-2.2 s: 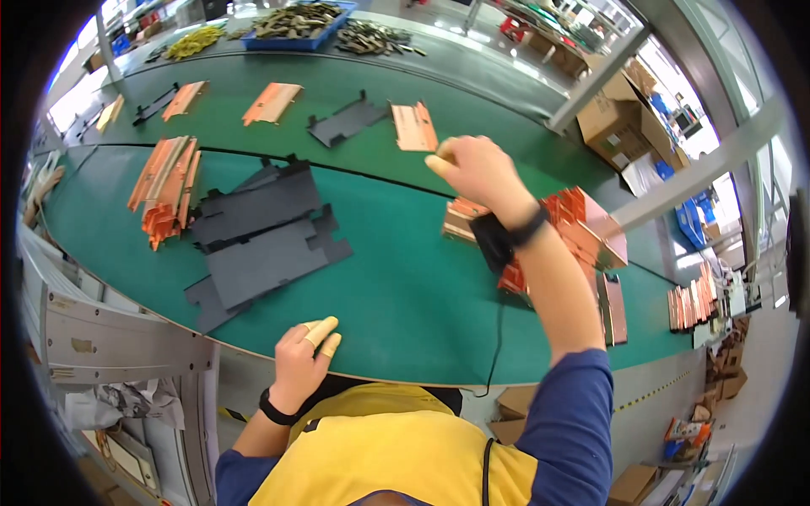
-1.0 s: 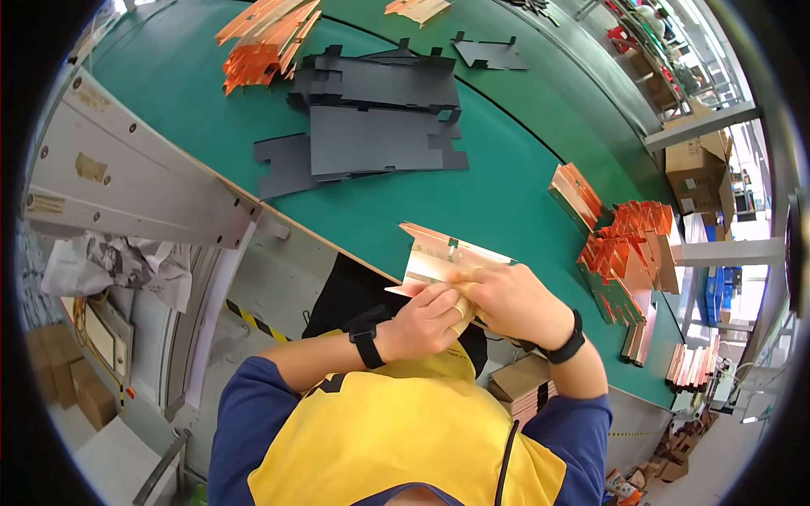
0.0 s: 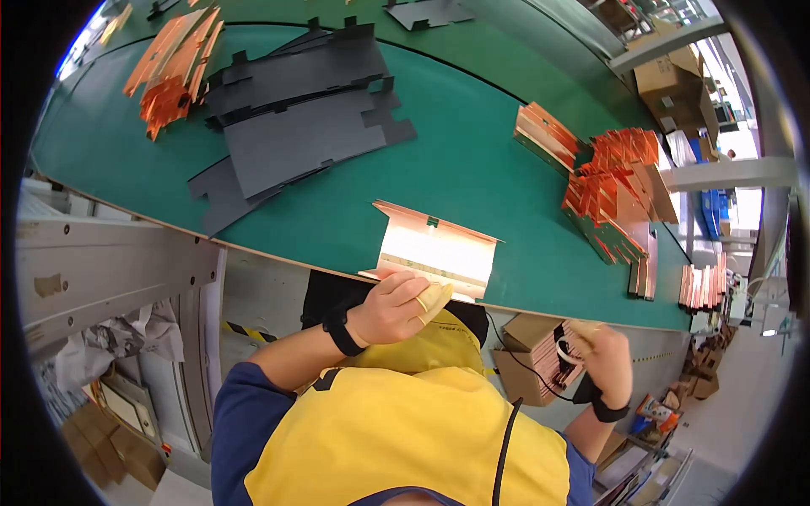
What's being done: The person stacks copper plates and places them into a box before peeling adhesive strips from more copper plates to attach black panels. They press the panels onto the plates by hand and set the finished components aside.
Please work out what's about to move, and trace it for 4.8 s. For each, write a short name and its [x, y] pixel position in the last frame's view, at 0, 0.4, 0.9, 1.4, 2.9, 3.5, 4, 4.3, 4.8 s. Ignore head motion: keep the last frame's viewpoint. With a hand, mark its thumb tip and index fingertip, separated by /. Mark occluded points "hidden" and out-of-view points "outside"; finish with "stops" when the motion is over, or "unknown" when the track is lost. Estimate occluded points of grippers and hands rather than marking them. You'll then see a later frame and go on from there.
bent copper plate: [434, 253] [442, 261] [438, 254] [428, 216] [411, 247] [443, 273] stops
black notched panel: [430, 13] [430, 13] [430, 13] [430, 13] [450, 219] [437, 230] stops
thin adhesive backing strip: [433, 269] [440, 276] [516, 301] hidden hidden hidden hidden hidden hidden
left hand: [421, 306]/[443, 295] [415, 315]/[438, 301] [420, 308]/[440, 292] [425, 270]/[438, 256] [412, 306]/[428, 292] [411, 279]/[415, 262] stops
right hand: [582, 333]/[581, 323] [488, 293]/[490, 292] [538, 331]/[540, 330] [509, 170]/[505, 160] [516, 228]/[519, 214] [492, 245]/[491, 231] [492, 246]/[486, 236] stops

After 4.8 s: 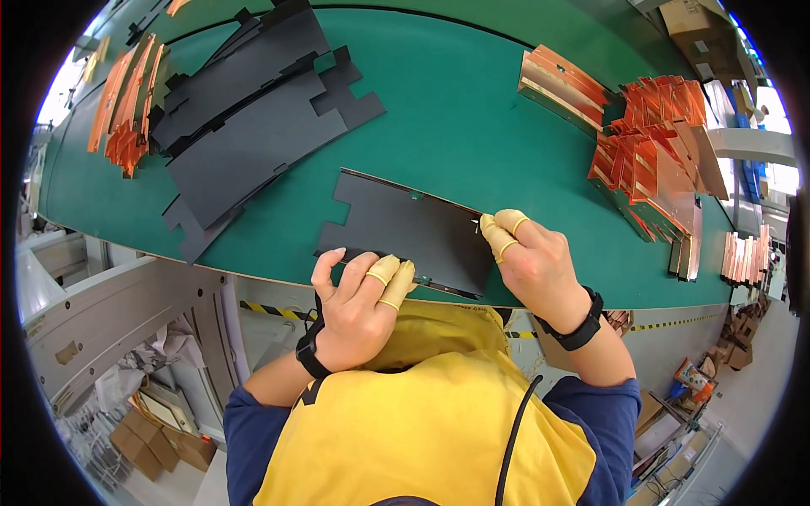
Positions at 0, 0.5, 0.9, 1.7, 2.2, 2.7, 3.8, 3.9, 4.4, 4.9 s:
bent copper plate: [433, 286] [408, 188] [423, 192] [420, 194] [424, 188] [420, 194] [387, 179] [386, 172] [422, 220] [671, 231]
black notched panel: [410, 233] [406, 233] [411, 236] [419, 235] [419, 237] [430, 270] [388, 230] [386, 225] [436, 251] [700, 264]
left hand: [403, 280]/[404, 267] [399, 278]/[408, 261] [384, 256]/[392, 227] [361, 259]/[383, 212] [344, 245]/[374, 195] [333, 237]/[326, 216] [442, 282]/[439, 208] [446, 280]/[440, 206] [405, 286]/[399, 224] [334, 257]/[329, 230]
right hand: [496, 238]/[483, 225] [483, 255]/[464, 226] [451, 273]/[435, 227] [486, 269]/[479, 230] [482, 272]/[479, 229] [480, 232]/[485, 194] [468, 209]/[466, 195] [467, 207]/[465, 194] [454, 237]/[474, 169] [633, 290]/[702, 257]

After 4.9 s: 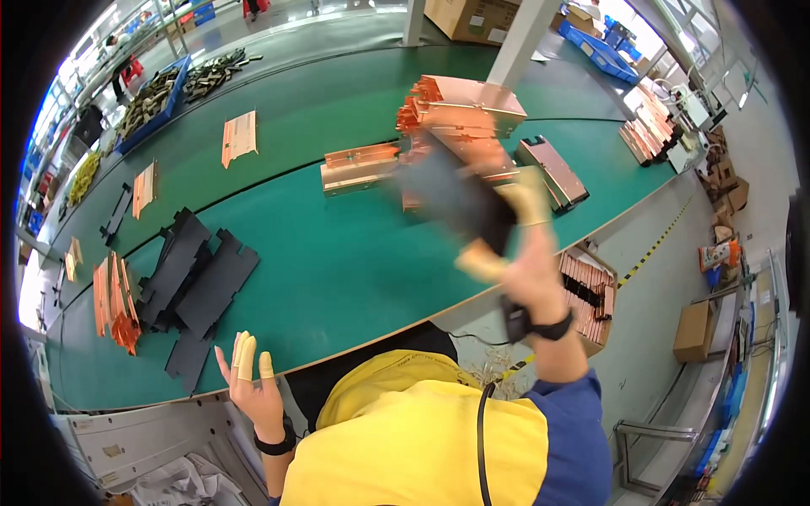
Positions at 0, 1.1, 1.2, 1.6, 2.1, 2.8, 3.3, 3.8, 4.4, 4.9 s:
bent copper plate: [239, 137] [269, 126] [263, 131] [259, 240] [318, 323] [318, 312] [314, 321] [309, 331] stops
thin adhesive backing strip: hidden hidden hidden hidden [316, 317] [388, 293] [525, 266] hidden hidden hidden
left hand: [265, 353]/[254, 337] [289, 330]/[281, 321] [290, 331]/[282, 322] [284, 338]/[275, 331] [357, 348]/[354, 331] [359, 352]/[357, 331] unknown
right hand: [472, 256]/[506, 181] [283, 140]/[282, 140] [277, 142]/[275, 142] [287, 272]/[281, 271] [294, 305]/[286, 308] [424, 289]/[416, 283] [545, 266]/[547, 264] [294, 312]/[268, 308] [323, 289]/[278, 293] [301, 309]/[282, 312]

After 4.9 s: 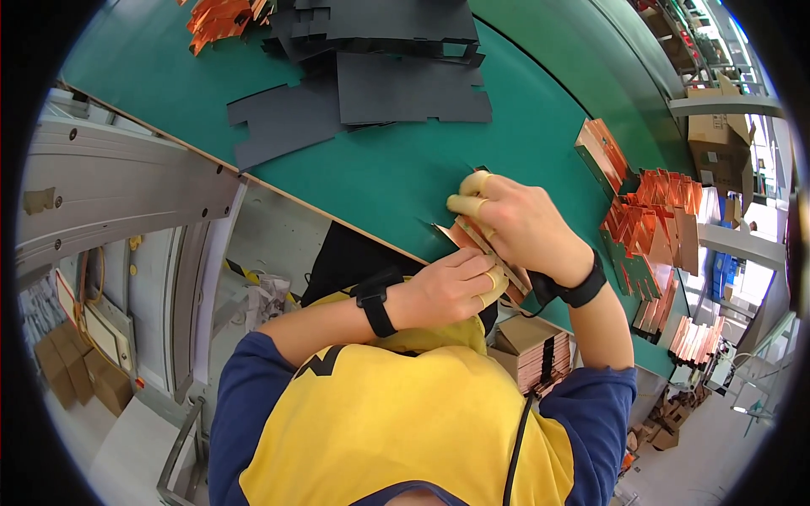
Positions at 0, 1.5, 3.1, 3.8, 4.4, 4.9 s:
bent copper plate: [483, 247] [474, 207] [479, 231] [474, 278] [477, 284] [478, 285]
black notched panel: [411, 89] [411, 89] [550, 211] [479, 229] stops
left hand: [478, 297]/[501, 281] [460, 262]/[481, 245] [442, 272]/[467, 258] [447, 270]/[464, 258] stops
right hand: [485, 213]/[464, 194] [469, 143]/[470, 125] [572, 258]/[576, 244] [540, 258]/[545, 240] [538, 267]/[537, 251] [537, 265]/[536, 251]

